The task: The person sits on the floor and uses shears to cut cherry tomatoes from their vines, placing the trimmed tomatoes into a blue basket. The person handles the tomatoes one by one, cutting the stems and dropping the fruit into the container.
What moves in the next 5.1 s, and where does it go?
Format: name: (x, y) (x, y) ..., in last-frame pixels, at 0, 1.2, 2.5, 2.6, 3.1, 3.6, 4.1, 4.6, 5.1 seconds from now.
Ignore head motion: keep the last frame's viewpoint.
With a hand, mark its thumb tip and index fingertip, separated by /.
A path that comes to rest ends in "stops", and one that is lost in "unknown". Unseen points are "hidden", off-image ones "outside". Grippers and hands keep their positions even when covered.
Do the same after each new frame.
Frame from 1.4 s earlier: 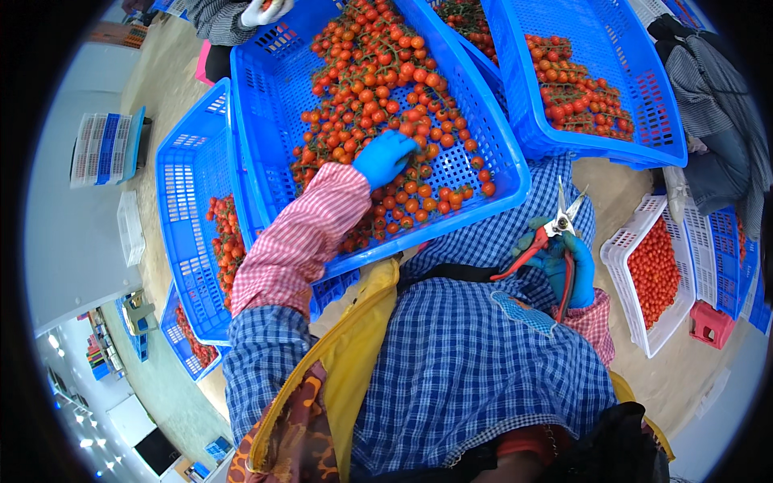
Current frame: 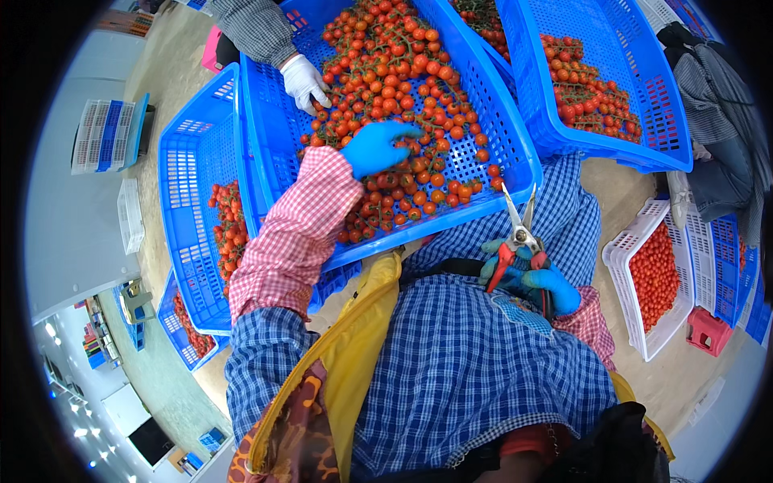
red-handled shears: (521, 238) (558, 220) (545, 221) (544, 220) (490, 204) (460, 189) (457, 192) (492, 192) (519, 205)
orange-red cherry tomato cluster: hidden (441, 108) (399, 122) (393, 131) (411, 135) (409, 147) (408, 149) (370, 147) (373, 146)
left hand: (402, 155)/(420, 130) (434, 116)/(449, 98) (390, 104)/(420, 96) (387, 110)/(423, 102) (421, 164)/(404, 104) (420, 172)/(412, 112) (411, 169)/(417, 116) (359, 121)/(416, 122) (346, 115)/(421, 120)
right hand: (527, 280)/(492, 246) (550, 259)/(530, 224) (540, 264)/(516, 228) (538, 262)/(514, 227) (488, 246)/(474, 230) (460, 226)/(457, 220) (452, 222)/(459, 235) (485, 220)/(460, 193) (540, 193)/(490, 224)

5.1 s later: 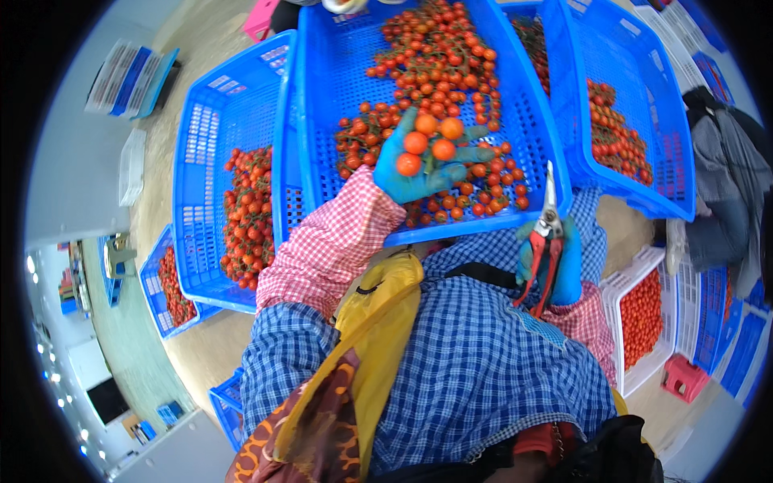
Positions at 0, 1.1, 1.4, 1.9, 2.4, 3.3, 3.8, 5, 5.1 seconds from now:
red-handled shears: (548, 223) (547, 226) (560, 226) (558, 224) (551, 225) (550, 230) (563, 236) (579, 250) (585, 255)
orange-red cherry tomato cluster: (429, 141) (276, 129) (249, 145) (232, 204) (234, 197) (231, 179) (415, 147) hidden hidden
left hand: (410, 105)/(478, 128) (266, 121)/(260, 100) (262, 143)/(238, 133) (240, 200)/(232, 192) (248, 195)/(236, 182) (226, 195)/(227, 159) (416, 154)/(431, 135) (482, 116)/(470, 107) (495, 115)/(474, 93)
right hand: (568, 216)/(519, 236) (566, 216)/(530, 226) (577, 220)/(544, 223) (575, 215)/(539, 220) (570, 213)/(531, 221) (569, 218)/(530, 228) (579, 236)/(537, 236) (595, 251)/(553, 248) (599, 256)/(559, 251)

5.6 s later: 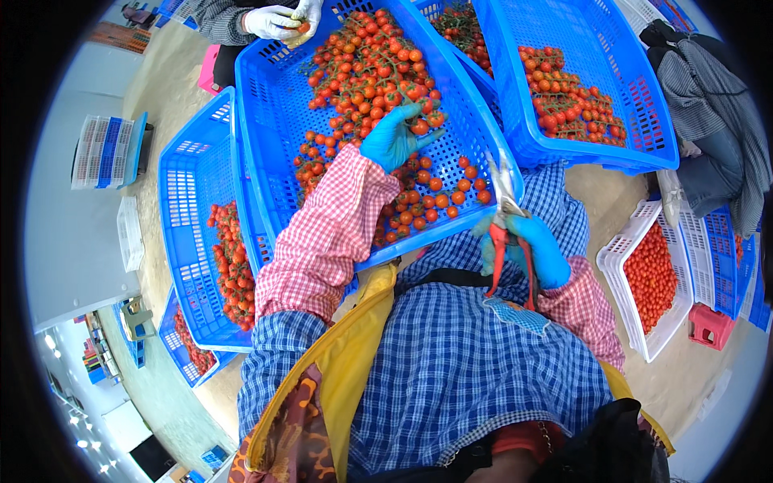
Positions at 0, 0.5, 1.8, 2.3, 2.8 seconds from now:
red-handled shears: (506, 209) (458, 191) (445, 213) (449, 213) (466, 205)
red cherry tomato cluster: (424, 116) (412, 141) (387, 177) (386, 176) (295, 200)
left hand: (411, 100)/(425, 98) (382, 122)/(413, 109) (399, 182)/(397, 155) (403, 183)/(396, 159) (302, 177)/(325, 166)
right hand: (506, 217)/(479, 230) (454, 196)/(442, 220) (443, 225)/(442, 244) (440, 221)/(449, 244) (473, 196)/(440, 211)

